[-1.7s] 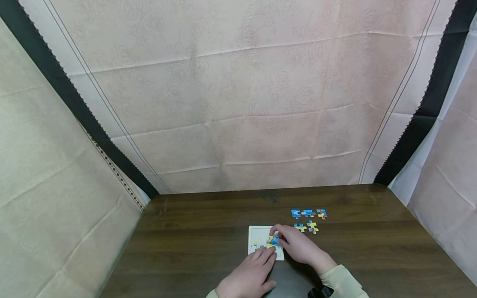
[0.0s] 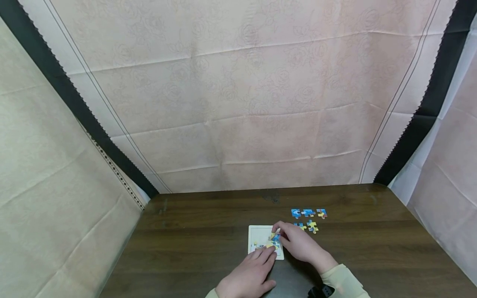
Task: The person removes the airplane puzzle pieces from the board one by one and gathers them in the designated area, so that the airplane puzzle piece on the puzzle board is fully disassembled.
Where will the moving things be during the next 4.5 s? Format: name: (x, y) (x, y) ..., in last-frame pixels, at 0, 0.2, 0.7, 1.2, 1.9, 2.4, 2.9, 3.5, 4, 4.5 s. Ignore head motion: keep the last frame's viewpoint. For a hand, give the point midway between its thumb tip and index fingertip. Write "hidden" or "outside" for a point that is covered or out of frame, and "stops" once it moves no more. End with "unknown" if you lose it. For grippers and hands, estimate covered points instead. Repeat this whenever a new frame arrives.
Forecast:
blue and yellow edge puzzle piece: (275, 238) (275, 238) (297, 235) (323, 228) stops
right hand: (274, 236) (274, 236) (295, 232) (322, 224) (329, 223) (325, 227) (326, 226) (326, 226) (320, 223) (278, 239)

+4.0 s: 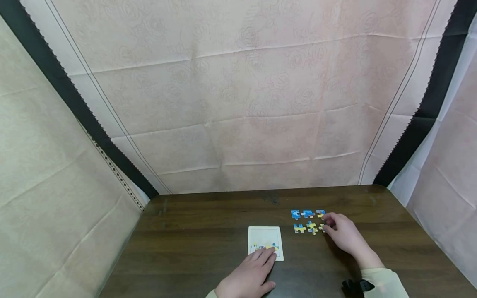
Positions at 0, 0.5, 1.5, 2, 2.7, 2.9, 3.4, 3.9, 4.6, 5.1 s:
white and red corner puzzle piece: (254, 248) (254, 248) (254, 248) (254, 248) (255, 250) (255, 250) (255, 248) (255, 247) (260, 238) (271, 237)
left hand: (275, 270) (276, 270) (271, 275) (272, 279) stops
right hand: (319, 224) (277, 240) (274, 248) (265, 243) (256, 244) (255, 243) (254, 242) (254, 243) (259, 234) (269, 233)

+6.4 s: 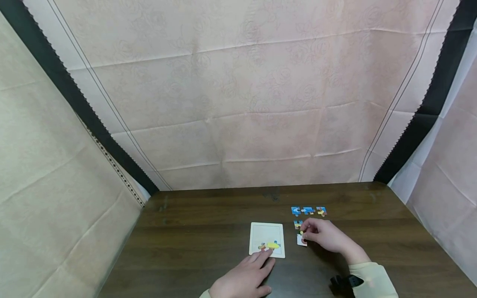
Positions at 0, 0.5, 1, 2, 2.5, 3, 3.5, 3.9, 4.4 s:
right hand: (301, 234) (301, 235) (300, 242) (301, 241) (301, 241) (301, 240) (298, 240) (278, 239) (262, 243)

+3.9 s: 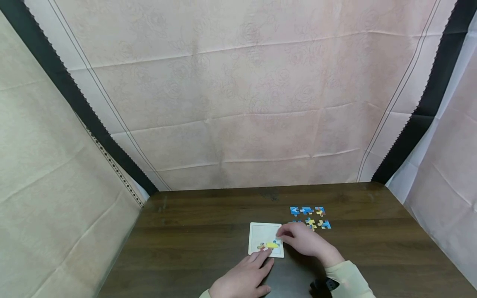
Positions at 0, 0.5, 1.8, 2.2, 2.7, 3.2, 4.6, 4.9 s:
yellow and white edge puzzle piece: (266, 246) (265, 247) (264, 247) (265, 245) (267, 242) (287, 235) (316, 241) (316, 240)
left hand: (271, 276) (273, 276) (274, 276) (274, 276) (274, 276) (275, 268) stops
right hand: (277, 239) (262, 242) (261, 243) (261, 240) (263, 237) (282, 230) (317, 242) (315, 241)

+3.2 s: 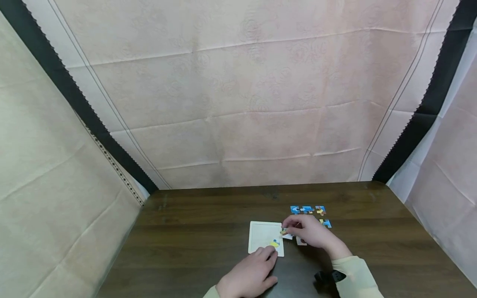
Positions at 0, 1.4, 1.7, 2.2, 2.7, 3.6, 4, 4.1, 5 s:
yellow and white edge puzzle piece: (287, 234) (317, 240) stops
right hand: (282, 229) (317, 241) (316, 240) (316, 241) (316, 241) (296, 242) (276, 242) stops

